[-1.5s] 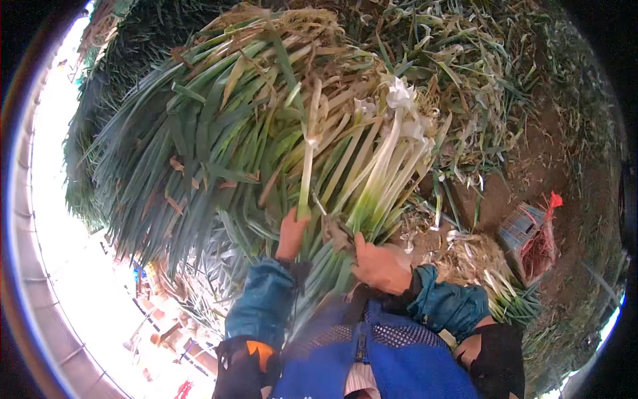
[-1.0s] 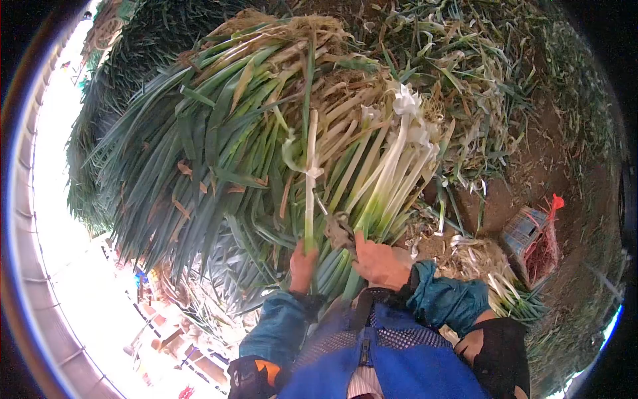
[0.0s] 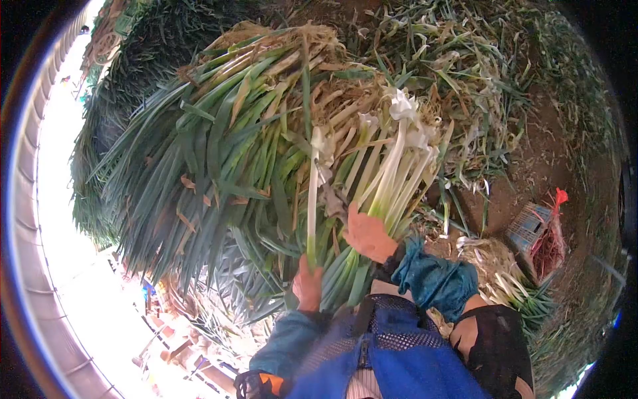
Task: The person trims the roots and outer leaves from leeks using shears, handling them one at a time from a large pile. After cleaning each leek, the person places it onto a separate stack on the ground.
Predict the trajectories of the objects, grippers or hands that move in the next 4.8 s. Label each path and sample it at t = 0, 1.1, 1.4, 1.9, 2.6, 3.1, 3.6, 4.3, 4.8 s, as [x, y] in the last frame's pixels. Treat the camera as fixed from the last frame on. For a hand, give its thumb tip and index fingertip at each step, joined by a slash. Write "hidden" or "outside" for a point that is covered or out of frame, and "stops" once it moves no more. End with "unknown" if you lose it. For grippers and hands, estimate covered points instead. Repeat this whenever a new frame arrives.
metal trimming tool: [335, 201] [372, 172] [376, 163] [392, 185] [342, 201] [340, 202] [357, 180] [364, 170] [364, 163]
leek: [311, 247] [339, 233] [341, 237] [363, 213] [363, 213] hidden hidden hidden hidden
leek: hidden hidden hidden hidden [277, 152] [306, 176] [317, 189] [330, 183] [333, 218]
leek: hidden hidden hidden hidden hidden [283, 112] [308, 118] [329, 141] [329, 141]
leek: hidden hidden hidden hidden hidden [267, 111] [290, 120] [294, 123] [294, 123]
left hand: [320, 269]/[304, 255] [337, 263]/[328, 244] [339, 270]/[330, 249] [315, 202]/[306, 175] [254, 188]/[252, 172] [289, 225]/[285, 209] [310, 262]/[298, 237] [334, 190]/[324, 185] [336, 227]/[327, 222]
right hand: [350, 226]/[355, 203] [374, 201]/[388, 184] [379, 190]/[393, 175] [392, 213]/[403, 198] [354, 239]/[365, 207] [354, 232]/[363, 207] [364, 214]/[375, 185] [369, 202]/[380, 179] [371, 194]/[379, 173]

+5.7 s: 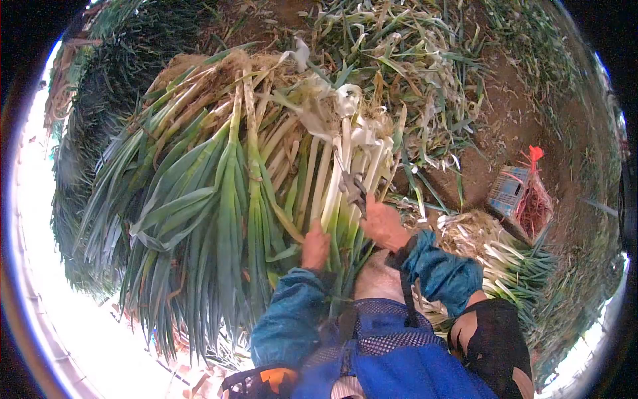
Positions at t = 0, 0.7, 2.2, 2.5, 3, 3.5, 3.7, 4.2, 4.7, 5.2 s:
metal trimming tool: [353, 189] [347, 187] [344, 263] [323, 208] [318, 210] [317, 173] [354, 201] [349, 188] [341, 205] [299, 234]
leek: [254, 185] [244, 187] [292, 264] [296, 270] [301, 275] [304, 280] [314, 256] [327, 264] [319, 256] [319, 256]
leek: [231, 155] [231, 155] [231, 155] [231, 155] [231, 155] [231, 155] [231, 155] [231, 155] [235, 158] [267, 212]
left hand: [327, 234]/[321, 225] [280, 200]/[276, 191] [308, 269]/[291, 248] [309, 282]/[292, 259] [313, 287]/[296, 265] [313, 297]/[295, 271] [318, 278]/[303, 252] [329, 290]/[318, 269] [239, 182]/[233, 178] [284, 237]/[271, 233]
right hand: [363, 217]/[371, 197] [356, 218]/[365, 201] [359, 289]/[361, 262] [335, 238]/[342, 219] [335, 234]/[337, 219] [325, 200]/[335, 180] [357, 237]/[369, 212] [360, 214]/[370, 196] [351, 241]/[359, 219] [317, 267]/[321, 232]

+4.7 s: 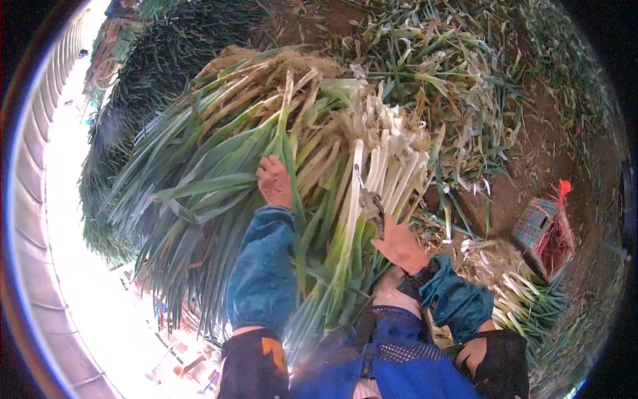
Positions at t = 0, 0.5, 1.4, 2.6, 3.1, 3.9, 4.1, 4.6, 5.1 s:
metal trimming tool: [372, 206] [328, 228] [340, 248] [337, 198] [385, 187] [365, 214] [358, 224] [348, 257] [341, 231]
leek: [278, 148] [301, 202] [313, 255] [319, 239] [357, 219] [358, 237] hidden hidden hidden
leek: hidden hidden [279, 163] [279, 163] [279, 163] [279, 160] [293, 181] [320, 224] [316, 238]
left hand: [278, 171]/[274, 166] [313, 230]/[301, 224] [321, 283]/[309, 272] [326, 247]/[318, 238] [361, 235]/[354, 222] [273, 175]/[270, 170] [293, 198]/[284, 193] [327, 237]/[319, 233] [321, 252]/[315, 249]
right hand: [376, 242]/[387, 222] [339, 261]/[349, 229] [356, 278]/[364, 254] [344, 226]/[355, 210] [387, 222]/[400, 200] [370, 249]/[383, 225] [364, 259]/[376, 234] [361, 289]/[371, 260] [353, 261]/[363, 241]

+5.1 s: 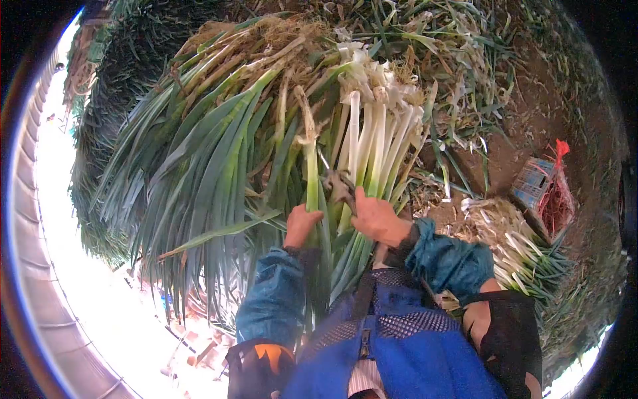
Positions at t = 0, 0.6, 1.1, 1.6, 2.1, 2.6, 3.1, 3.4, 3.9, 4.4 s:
metal trimming tool: [339, 188] [341, 177] [338, 167] [355, 154] [406, 154] [397, 147] [313, 172] [329, 175] [315, 190] [337, 176]
leek: [313, 198] [318, 228] [317, 238] [304, 185] [368, 222] [369, 194] [357, 176] stops
leek: [278, 155] [278, 155] [278, 155] [278, 155] [278, 155] [278, 155] [278, 146] [288, 159] [287, 153] [301, 158]
left hand: [319, 214]/[313, 212] [323, 250]/[325, 249] [325, 260]/[329, 256] [317, 212]/[317, 193] [360, 252]/[355, 227] [364, 226]/[358, 204] [276, 155]/[277, 152] [297, 167]/[287, 167] [293, 167]/[283, 165] [306, 173]/[300, 169]
right hand: [354, 219]/[363, 197] [361, 205]/[364, 187] [355, 194]/[362, 171] [363, 194]/[375, 164] [406, 187]/[424, 165] [403, 177]/[416, 157] [330, 202]/[336, 181] [343, 211]/[351, 180] [333, 222]/[338, 192] [349, 214]/[359, 181]

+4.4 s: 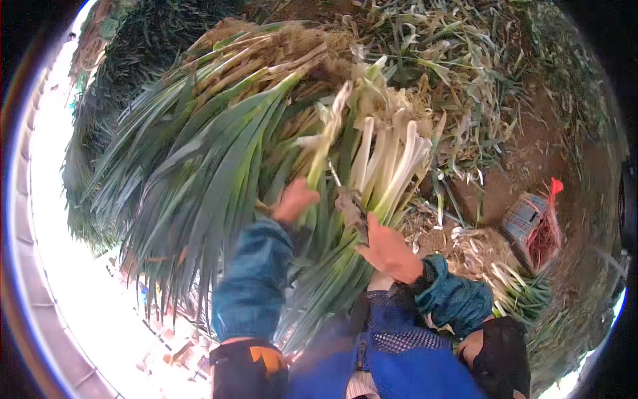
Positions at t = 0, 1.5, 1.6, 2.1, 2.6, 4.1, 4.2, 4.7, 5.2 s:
metal trimming tool: [350, 207] [364, 190] [371, 171] [407, 190] [426, 144] [412, 142] [419, 125] [386, 169] [348, 221]
leek: [312, 182] [324, 210] [328, 214] [359, 227] [363, 224] [367, 217] [364, 214] [355, 200] [355, 200]
leek: [271, 98] [271, 98] [271, 98] [271, 98] [271, 98] [271, 98] [271, 98] [302, 127] [323, 196]
left hand: [314, 196]/[308, 190] [327, 227]/[322, 215] [331, 229]/[326, 216] [354, 239]/[347, 231] [353, 239]/[345, 229] [352, 232]/[350, 229] [357, 235]/[348, 231] [286, 143]/[280, 136] [310, 220]/[304, 206]
right hand: [358, 246]/[370, 215] [371, 230]/[385, 199] [372, 204]/[386, 179] [406, 222]/[423, 203] [424, 174]/[434, 166] [410, 161]/[424, 153] [412, 153]/[424, 143] [387, 204]/[400, 187] [362, 254]/[371, 231]

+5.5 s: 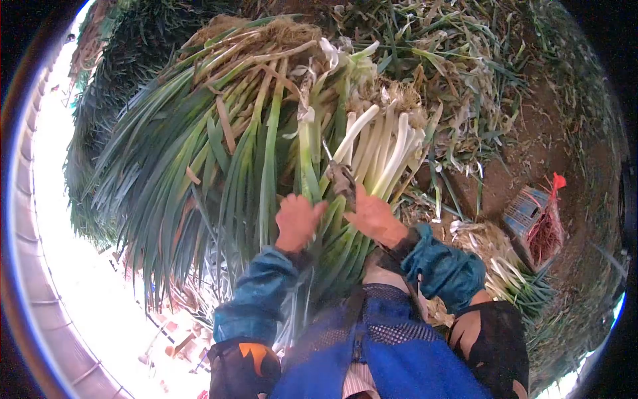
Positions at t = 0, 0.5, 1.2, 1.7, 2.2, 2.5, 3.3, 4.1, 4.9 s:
metal trimming tool: [341, 181] [333, 165] [318, 177] [359, 169] [385, 160] [355, 177] [332, 215] [339, 185] [369, 162]
leek: [308, 185] [303, 185] [302, 218] [328, 203] [328, 203] [328, 203] [328, 203] hidden hidden
leek: [270, 155] [270, 155] [270, 155] [270, 155] [272, 142] [283, 147] [285, 190] [310, 194] [334, 209]
left hand: [320, 208]/[302, 202] [310, 197]/[301, 193] [306, 234]/[309, 232] [331, 222]/[320, 214] [296, 174]/[290, 173] [286, 168]/[280, 165] [281, 179]/[284, 186] [316, 205]/[315, 196] [337, 218]/[341, 212]
right hand: [348, 214]/[361, 195] [342, 199]/[351, 179] [336, 208]/[343, 183] [365, 200]/[380, 178] [386, 196]/[401, 177] [358, 219]/[374, 191] [344, 247]/[353, 220] [349, 225]/[361, 199] [376, 200]/[390, 175]

